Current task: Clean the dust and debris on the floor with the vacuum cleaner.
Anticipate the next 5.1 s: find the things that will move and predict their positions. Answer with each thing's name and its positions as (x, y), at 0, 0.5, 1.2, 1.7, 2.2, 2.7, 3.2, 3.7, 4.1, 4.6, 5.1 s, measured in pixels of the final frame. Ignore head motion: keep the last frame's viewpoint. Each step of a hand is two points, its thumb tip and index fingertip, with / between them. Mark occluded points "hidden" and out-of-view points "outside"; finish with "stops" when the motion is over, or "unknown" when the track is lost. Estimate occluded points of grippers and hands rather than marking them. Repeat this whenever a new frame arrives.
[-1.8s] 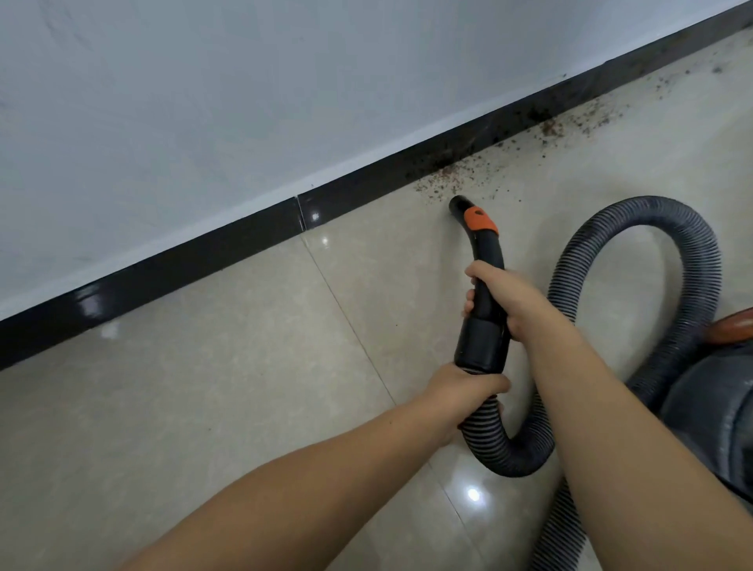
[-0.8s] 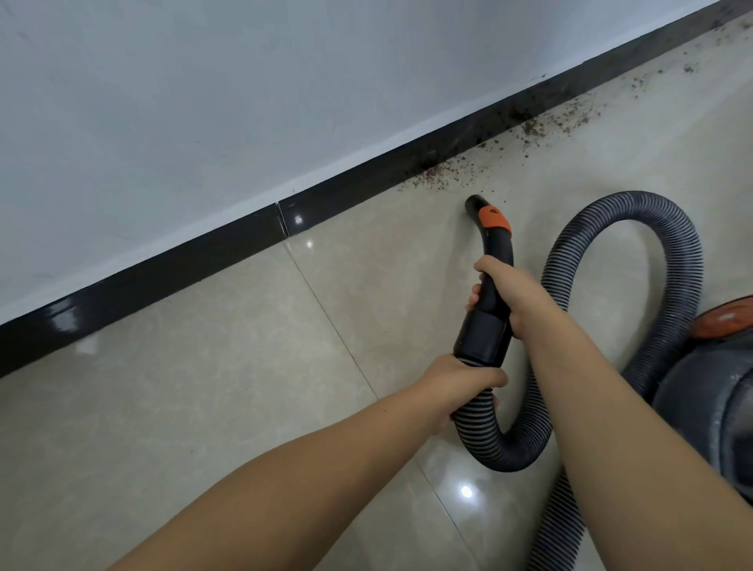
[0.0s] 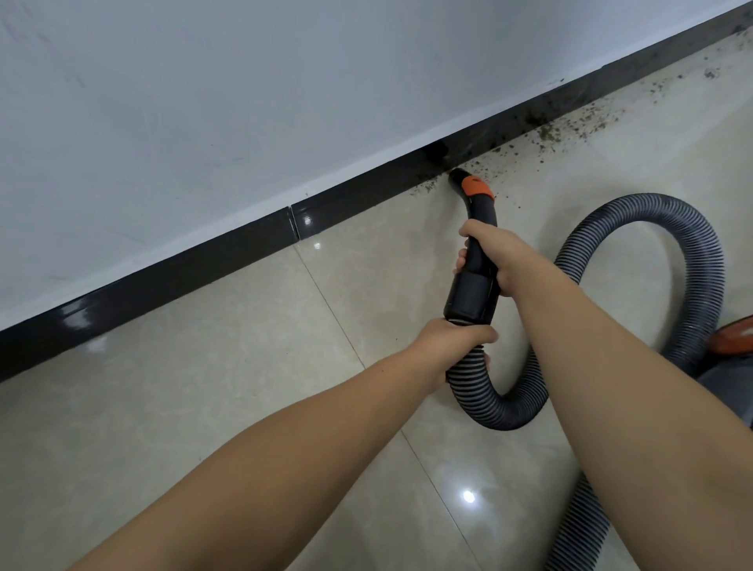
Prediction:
black vacuum hose with orange-trimmed nozzle: (479, 261) (457, 284) (478, 250) (477, 291) (454, 292) (484, 289) (502, 275) (510, 251) (501, 260) (562, 287) (549, 323)
left hand: (497, 337)/(485, 335) (489, 367)/(480, 367) (492, 326)/(480, 325) (499, 380)/(490, 379) (479, 380)/(471, 380) (495, 374)/(485, 371) (514, 356)/(502, 354) (519, 330)/(506, 328) (509, 339)/(497, 338) (557, 366)/(545, 362) (549, 420)/(538, 415)
right hand: (455, 235)/(462, 243) (428, 263)/(437, 268) (457, 227)/(463, 234) (449, 270)/(458, 277) (427, 272)/(435, 277) (459, 264)/(467, 272) (479, 251)/(486, 258) (488, 232)/(496, 237) (481, 238)/(488, 245) (541, 264)/(549, 270) (526, 300)/(534, 305)

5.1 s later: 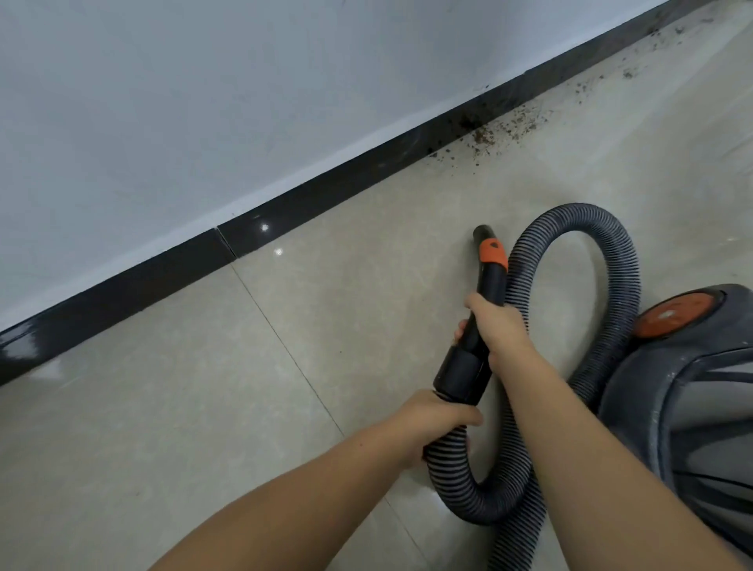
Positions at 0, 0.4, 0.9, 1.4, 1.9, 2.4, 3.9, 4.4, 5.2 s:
black vacuum hose with orange-trimmed nozzle: (480, 326) (387, 342) (180, 452) hidden hidden hidden hidden outside outside
left hand: (482, 421)/(472, 417) (381, 440)/(371, 432) outside unknown
right hand: (460, 304)/(468, 308) (373, 308)/(378, 316) (143, 394)/(163, 397) unknown

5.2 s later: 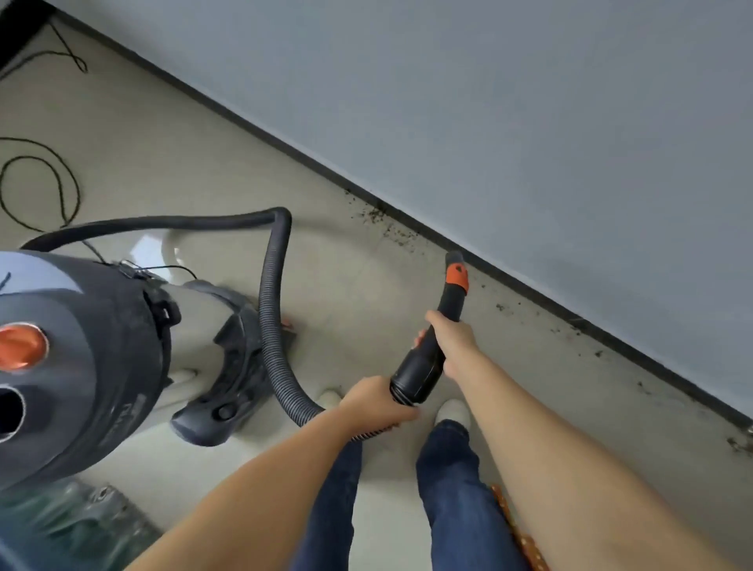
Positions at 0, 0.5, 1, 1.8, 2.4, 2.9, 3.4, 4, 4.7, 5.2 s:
black vacuum hose with orange-trimmed nozzle: (438, 336) (401, 309) (398, 291) (401, 276) (396, 264) (383, 253) (368, 242) (388, 262) (374, 262) (356, 247)
left hand: (416, 414)/(408, 406) (410, 356)/(406, 352) (412, 330)/(408, 329) (409, 316)/(404, 313) (406, 301)/(402, 299) (398, 286)/(394, 286) (384, 273)/(380, 273) (399, 298)/(396, 297) (388, 297)/(384, 295) (372, 279)/(369, 278)
right hand: (422, 319)/(428, 323) (389, 304)/(393, 304) (386, 285)/(389, 285) (390, 269)/(394, 270) (384, 257)/(389, 257) (372, 246)/(376, 245) (356, 235)/(361, 233) (377, 255)/(381, 254) (363, 257)/(366, 257) (346, 241)/(349, 239)

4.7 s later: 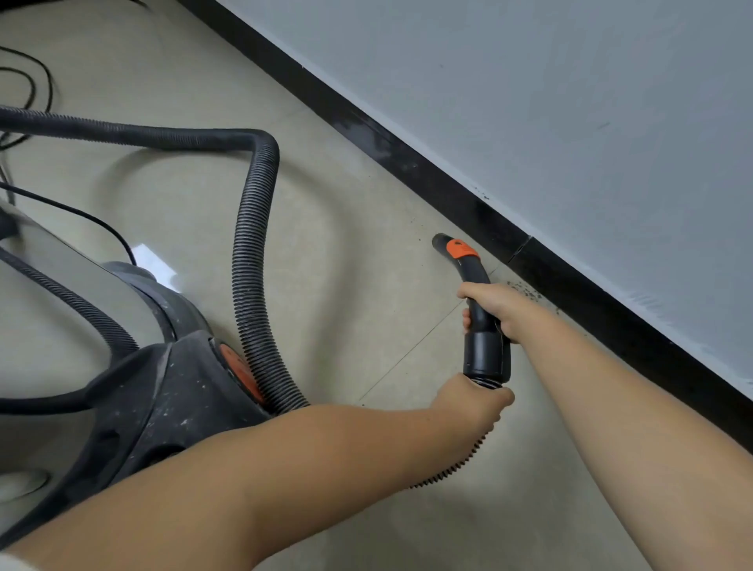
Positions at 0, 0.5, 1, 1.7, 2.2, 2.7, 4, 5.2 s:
black vacuum hose with orange-trimmed nozzle: (482, 313) (449, 276) (475, 352) (537, 443) (569, 449) (581, 415) (582, 469) (645, 500)
left hand: (506, 394)/(498, 389) (472, 346)/(466, 343) (480, 449)/(472, 441) (509, 551)/(500, 527) (536, 544)/(529, 521) (565, 516)/(551, 497) outside outside
right hand: (456, 300)/(462, 302) (427, 266)/(433, 265) (454, 336)/(460, 339) (521, 414)/(529, 422) (554, 416)/(563, 424) (555, 386)/(566, 394) (559, 437)/(566, 442) (621, 460)/(627, 467)

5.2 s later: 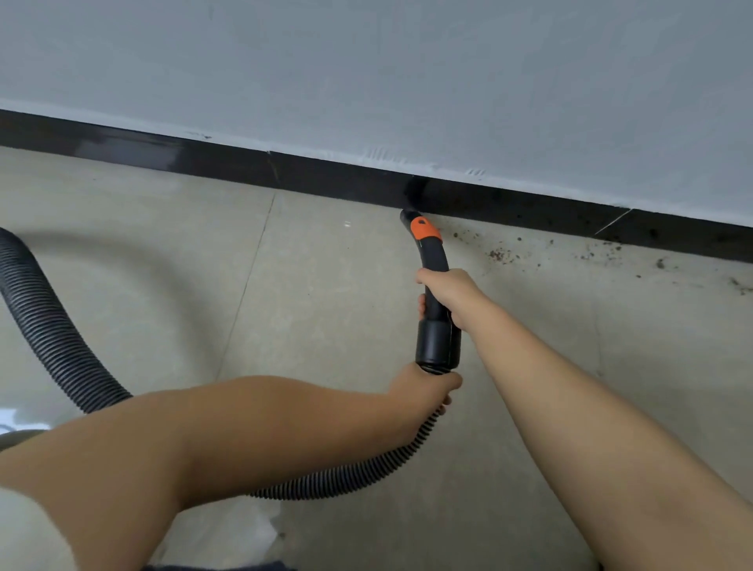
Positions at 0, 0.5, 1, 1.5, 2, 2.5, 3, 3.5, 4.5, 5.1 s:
black vacuum hose with orange-trimmed nozzle: (438, 299) (436, 311) (504, 336) (513, 336) (516, 330) (511, 314) (497, 301) (525, 324) (427, 312) (351, 260)
left hand: (460, 380)/(452, 374) (462, 396)/(452, 392) (530, 427)/(517, 416) (541, 422)/(532, 416) (543, 418)/(534, 412) (540, 399)/(528, 391) (526, 381)/(519, 377) (572, 412)/(560, 405) (482, 378)/(472, 377) (398, 317)/(389, 319)
right hand: (416, 284)/(423, 285) (414, 296)/(421, 297) (479, 317)/(484, 317) (487, 317)/(490, 316) (492, 313)/(493, 310) (488, 300)/(490, 298) (472, 288)/(475, 285) (493, 312)/(498, 312) (394, 306)/(402, 303) (323, 255)/(331, 253)

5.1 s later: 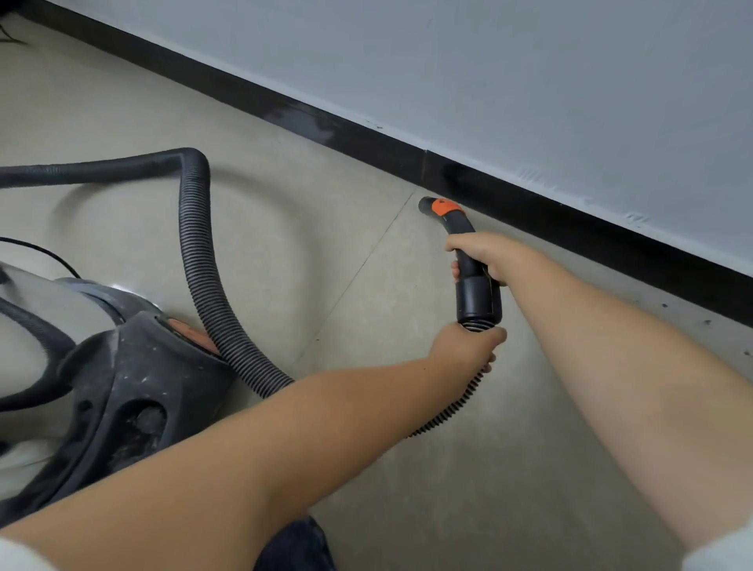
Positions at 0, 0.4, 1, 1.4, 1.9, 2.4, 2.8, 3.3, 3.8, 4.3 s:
black vacuum hose with orange-trimmed nozzle: (471, 265) (504, 320) (587, 450) (728, 505) outside (741, 570) (722, 547) (677, 478) (689, 460) (692, 424)
left hand: (500, 333)/(489, 332) (543, 407)/(530, 404) outside outside outside outside outside outside outside/(686, 568) (701, 531)/(691, 521)
right hand: (444, 253)/(453, 253) (471, 306)/(482, 306) (551, 429)/(559, 427) (686, 475)/(696, 479) (737, 463)/(744, 465) (706, 523)/(710, 532) (684, 507)/(690, 514) (645, 443)/(651, 447) (657, 425)/(666, 429) (660, 390)/(670, 394)

